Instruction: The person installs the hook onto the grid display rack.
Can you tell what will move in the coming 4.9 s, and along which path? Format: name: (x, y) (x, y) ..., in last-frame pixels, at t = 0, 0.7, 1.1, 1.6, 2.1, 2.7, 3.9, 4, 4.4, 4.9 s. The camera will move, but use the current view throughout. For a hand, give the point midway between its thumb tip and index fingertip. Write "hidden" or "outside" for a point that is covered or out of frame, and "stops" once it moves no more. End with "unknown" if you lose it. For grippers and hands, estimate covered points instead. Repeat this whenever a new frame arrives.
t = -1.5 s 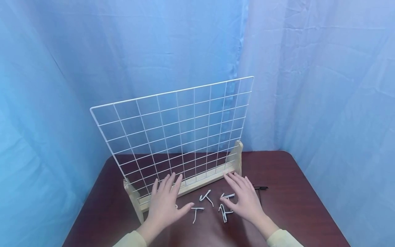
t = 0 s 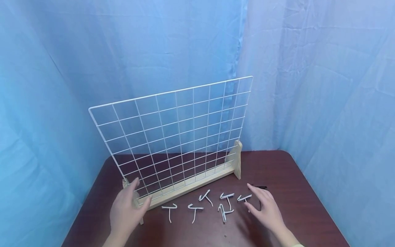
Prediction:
left hand: (149, 186) (127, 181) (127, 177) (127, 174) (128, 175) (129, 176) stops
right hand: (248, 193) (254, 199) (254, 202) (254, 205) (253, 204) (252, 204) stops

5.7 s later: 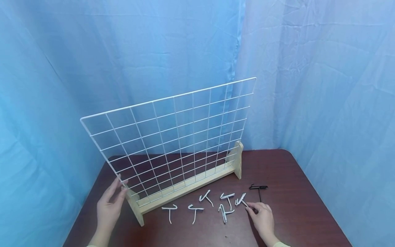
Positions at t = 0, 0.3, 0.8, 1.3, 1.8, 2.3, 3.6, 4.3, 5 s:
white metal hook: (242, 200) (241, 201) (243, 200) (243, 199) (244, 196) (246, 189) (240, 170) (237, 157) (234, 141)
right hand: (250, 204) (250, 205) (253, 203) (253, 200) (254, 196) (256, 191) (250, 173) (247, 160) (245, 145)

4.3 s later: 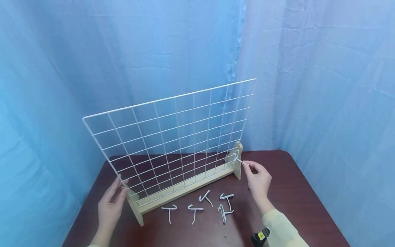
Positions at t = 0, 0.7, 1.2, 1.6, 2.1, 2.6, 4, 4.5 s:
white metal hook: (236, 157) (234, 141) (232, 131) (231, 127) (229, 130) stops
right hand: (247, 161) (244, 146) (242, 135) (240, 132) (237, 134) (237, 135) (237, 171) (237, 182)

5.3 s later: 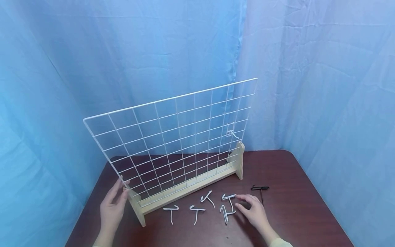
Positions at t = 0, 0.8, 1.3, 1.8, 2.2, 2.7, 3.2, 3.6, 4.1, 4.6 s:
white metal hook: (226, 214) (226, 214) (226, 214) (226, 214) (226, 214) (226, 215) (226, 214) (227, 214) (225, 209) (224, 201)
right hand: (239, 199) (235, 209) (234, 211) (234, 213) (234, 213) (234, 213) (234, 212) (235, 212) (234, 207) (233, 200)

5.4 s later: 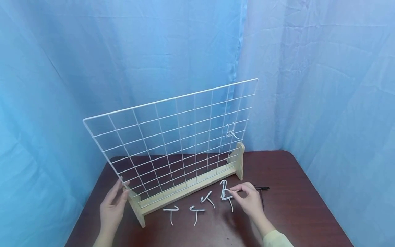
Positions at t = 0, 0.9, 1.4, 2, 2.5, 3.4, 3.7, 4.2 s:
white metal hook: (225, 189) (227, 176) (227, 169) (224, 158) (222, 150) (220, 137) (219, 134) (218, 134)
right hand: (233, 188) (235, 176) (236, 170) (233, 160) (230, 152) (229, 139) (228, 135) (225, 135)

